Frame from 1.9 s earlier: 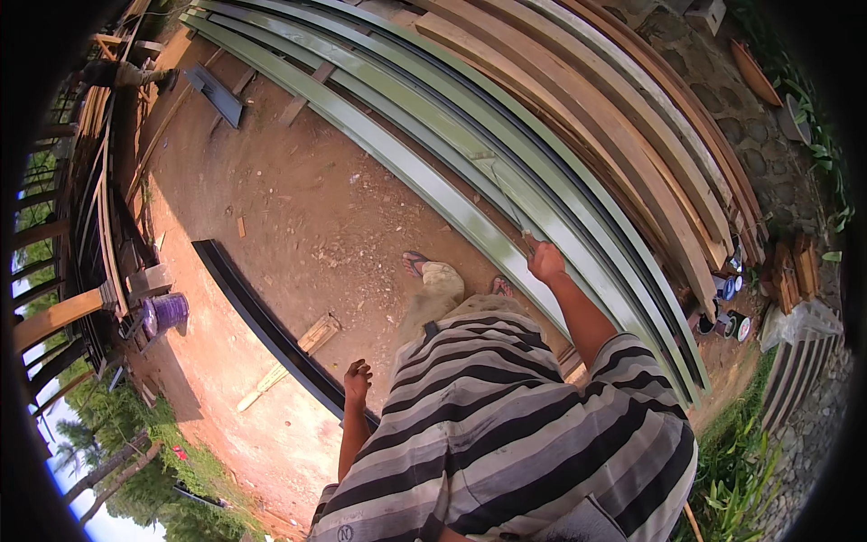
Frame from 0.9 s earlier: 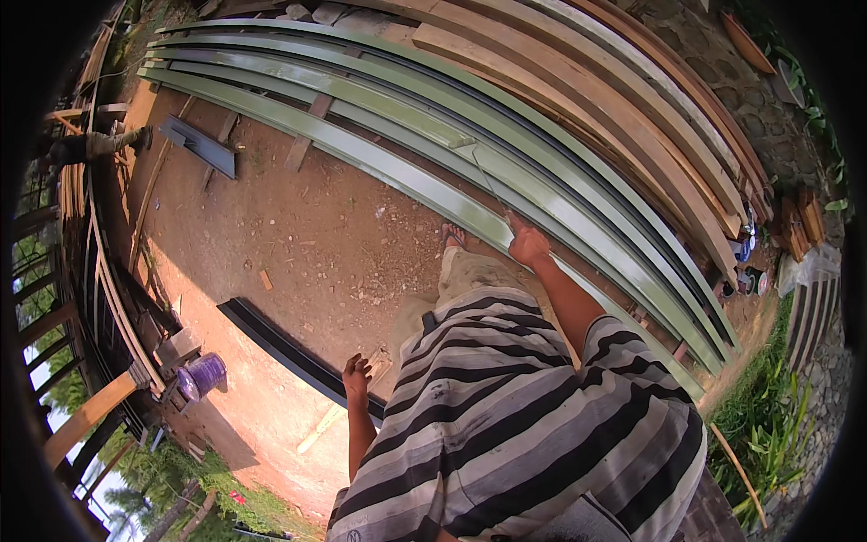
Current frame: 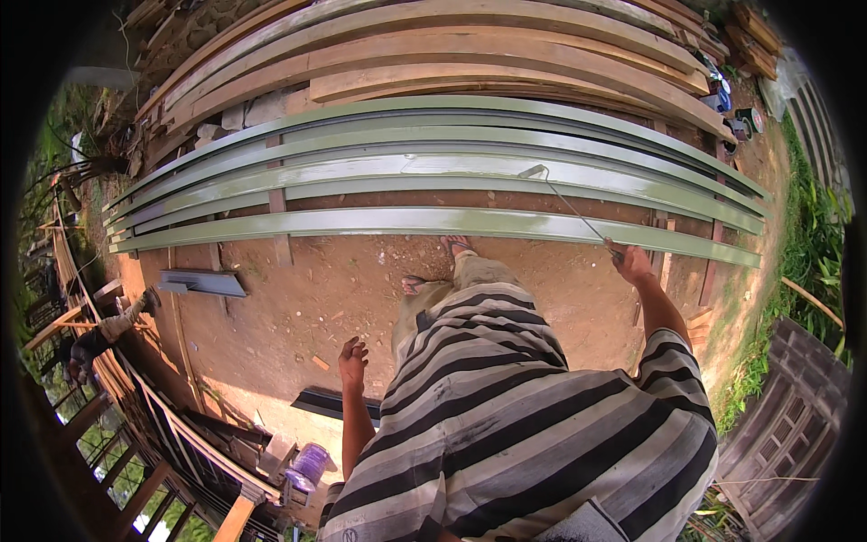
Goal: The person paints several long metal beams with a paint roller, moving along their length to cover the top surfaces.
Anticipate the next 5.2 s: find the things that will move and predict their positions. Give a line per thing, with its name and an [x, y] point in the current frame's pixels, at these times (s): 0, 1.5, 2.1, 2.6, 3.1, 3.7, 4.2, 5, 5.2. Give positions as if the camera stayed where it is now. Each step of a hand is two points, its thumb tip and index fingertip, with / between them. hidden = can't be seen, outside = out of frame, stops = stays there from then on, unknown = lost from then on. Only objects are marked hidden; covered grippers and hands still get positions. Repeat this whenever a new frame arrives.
long-handled paint roller: [573, 210] [493, 201] [394, 194] [384, 199] [385, 199] [323, 190] [442, 187] [361, 188] [332, 193]
left hand: [359, 344]/[358, 336] [376, 374]/[375, 366] [364, 391]/[364, 384] [344, 410]/[345, 404] [338, 407]/[340, 402] [273, 371]/[275, 366] [252, 342]/[256, 336] [238, 348]/[241, 344] [249, 356]/[252, 352]
right hand: [614, 257]/[610, 239] [539, 253]/[526, 231] [445, 223]/[433, 207] [434, 216]/[422, 201] [433, 224]/[422, 205] [367, 215]/[356, 199] [489, 228]/[486, 210] [412, 229]/[398, 211] [376, 228]/[364, 216]

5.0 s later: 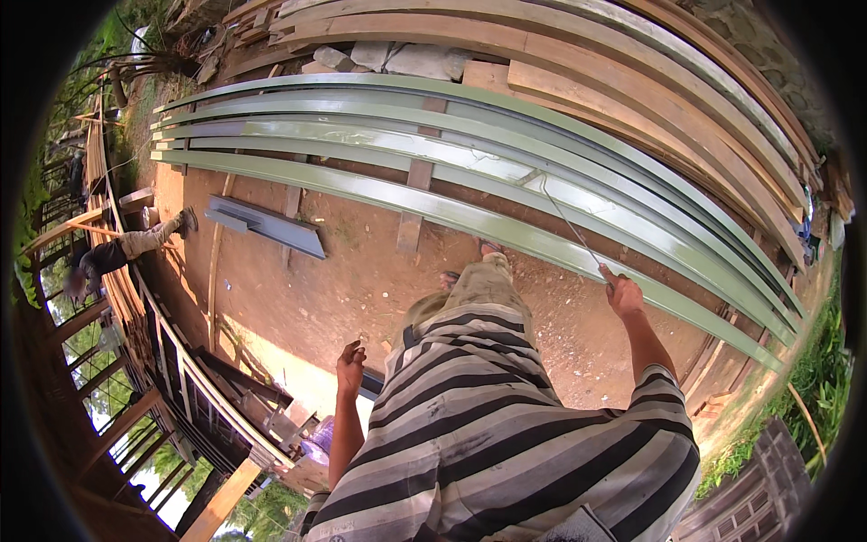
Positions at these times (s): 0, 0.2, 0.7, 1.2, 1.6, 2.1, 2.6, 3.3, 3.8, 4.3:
long-handled paint roller: [566, 221] [531, 210] [492, 199] [411, 184] [349, 164] [381, 181] [320, 162] [307, 157] [311, 155] [301, 155]
left hand: [361, 350]/[359, 341] [369, 359]/[368, 351] [367, 347]/[366, 337] [381, 384]/[381, 377] [330, 382]/[331, 377] [356, 401]/[359, 399] [287, 357]/[291, 354] [247, 300]/[251, 296] [235, 260]/[241, 259] [251, 215]/[250, 215]
right hand: [608, 287]/[600, 264] [573, 270]/[561, 250] [532, 253]/[521, 231] [437, 223]/[430, 208] [374, 192]/[372, 180] [412, 212]/[408, 193] [346, 186]/[344, 179] [328, 193]/[324, 177] [332, 199]/[328, 182] [308, 196]/[304, 183]

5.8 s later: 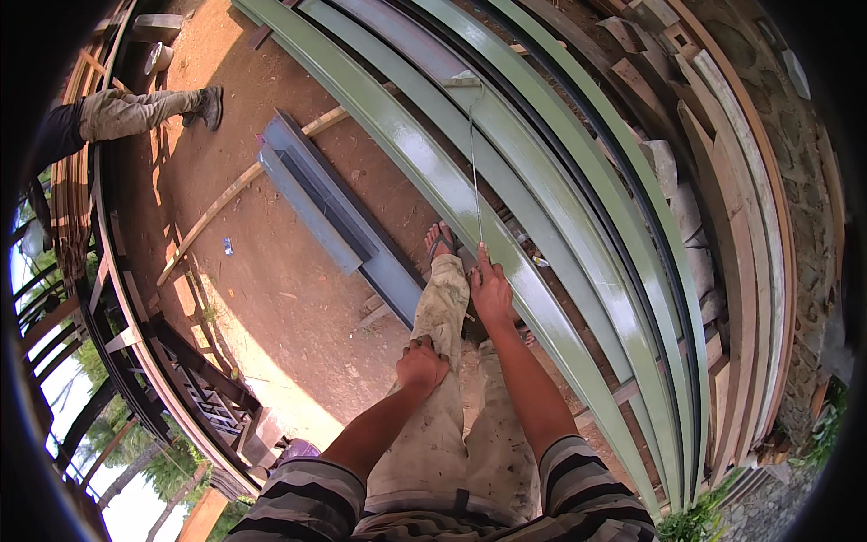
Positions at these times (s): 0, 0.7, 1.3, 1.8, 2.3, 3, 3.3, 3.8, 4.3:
long-handled paint roller: [475, 176] [453, 155] [419, 121] [397, 91] [370, 81] [378, 83] [351, 57] [337, 55] [338, 38]
left hand: [443, 357]/[426, 342] [439, 356]/[423, 344] [424, 331]/[413, 323] [423, 333]/[412, 325] [430, 347]/[415, 335] [433, 344]/[417, 334] [430, 340]/[416, 331] [428, 336]/[414, 330] [427, 331]/[414, 325]
right hand: [477, 274]/[484, 245] [456, 251]/[461, 221] [426, 212]/[430, 180] [410, 177]/[412, 144] [371, 158]/[379, 127] [384, 161]/[388, 130] [359, 122]/[364, 95] [339, 121]/[345, 94] [347, 99]/[350, 74]

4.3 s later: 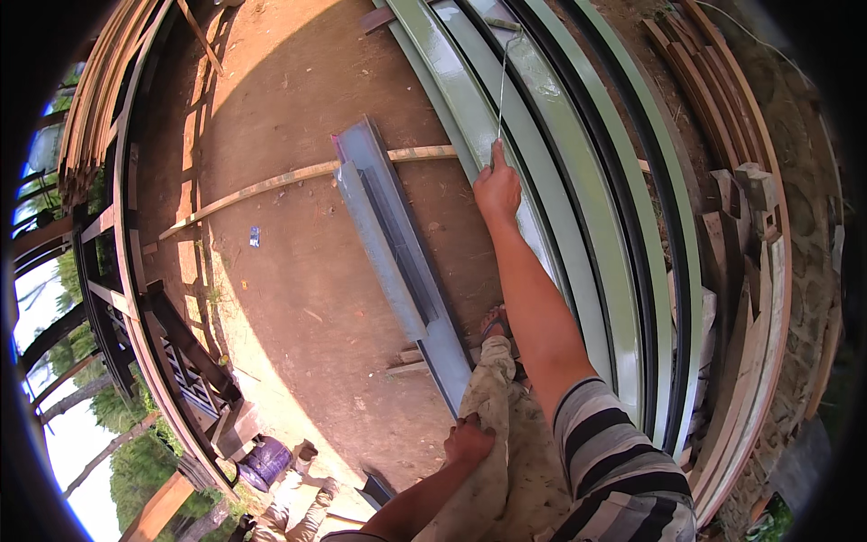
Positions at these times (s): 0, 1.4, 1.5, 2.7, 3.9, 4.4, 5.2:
long-handled paint roller: [503, 89] [576, 317] [577, 321] [603, 467] [575, 285] [515, 125] [458, 26]
left hand: [491, 430]/[474, 417] [485, 444]/[467, 426] [484, 444]/[466, 426] [479, 425]/[468, 404] [468, 404]/[457, 379] [462, 389]/[450, 372] [470, 374]/[457, 363]
right hand: [486, 171]/[498, 141] [538, 413]/[555, 393] [539, 418]/[556, 398] [572, 535]/[584, 523] [543, 387]/[557, 365] [501, 224]/[513, 189] [453, 97]/[461, 69]

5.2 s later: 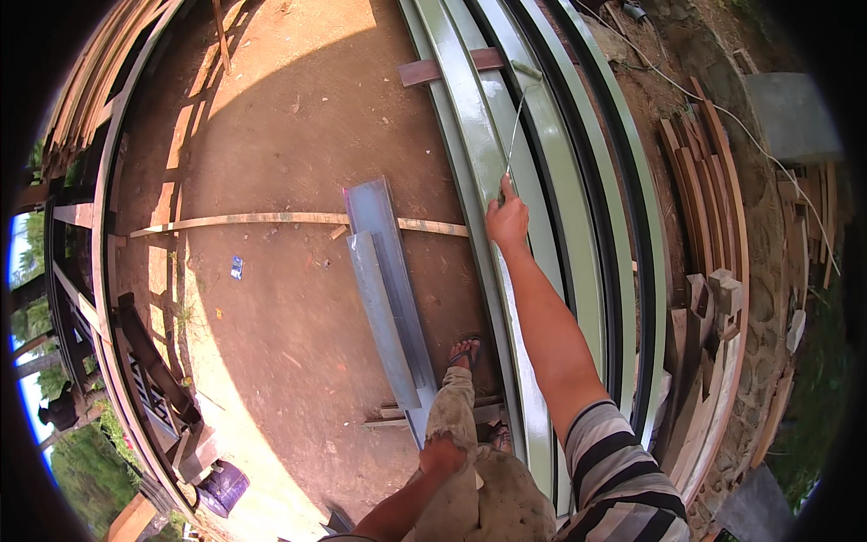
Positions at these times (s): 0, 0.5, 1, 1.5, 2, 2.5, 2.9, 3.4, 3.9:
long-handled paint roller: [516, 129] [526, 138] [576, 292] [579, 292] [595, 251] [592, 259] [605, 269] [601, 282] [550, 217]
left hand: [461, 449]/[447, 436] [469, 442]/[455, 435] [401, 459]/[394, 450] [384, 486]/[385, 484] [334, 425]/[335, 414] [319, 462]/[322, 453] [313, 440]/[315, 429] [288, 348]/[288, 337] [227, 264]/[233, 258]
right hand: [492, 203]/[505, 174] [529, 215]/[532, 190] [549, 356]/[560, 331] [575, 362]/[575, 343] [578, 319]/[580, 318] [600, 335]/[591, 319] [607, 333]/[601, 314] [600, 349]/[603, 321] [525, 312]/[541, 279]

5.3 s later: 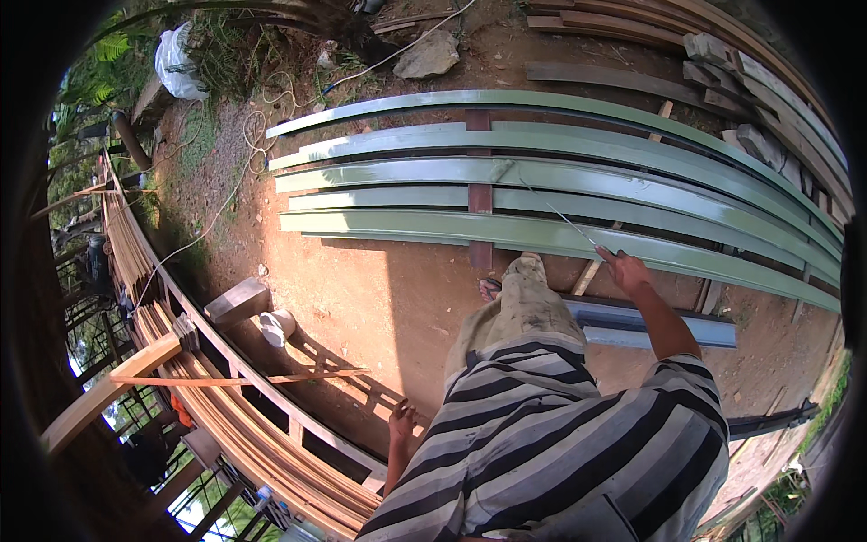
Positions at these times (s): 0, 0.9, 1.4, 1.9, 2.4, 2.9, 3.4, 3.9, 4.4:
long-handled paint roller: [557, 211] [485, 201] [410, 201] [367, 202] [384, 197] [554, 222] [552, 222] [572, 231] [600, 244]
left hand: [412, 404]/[406, 396] [389, 374]/[383, 366] [320, 326]/[320, 321] [335, 324]/[335, 318] [331, 321]/[331, 315] [347, 291]/[347, 284] [411, 308]/[408, 297] [398, 309]/[394, 302] [400, 311]/[397, 303]
right hand: [612, 267]/[599, 246] [546, 256]/[530, 238] [458, 254]/[443, 235] [409, 249]/[400, 230] [432, 241]/[421, 223] [592, 305]/[587, 278] [571, 288]/[571, 278] [597, 294]/[601, 294] [615, 308]/[618, 308]

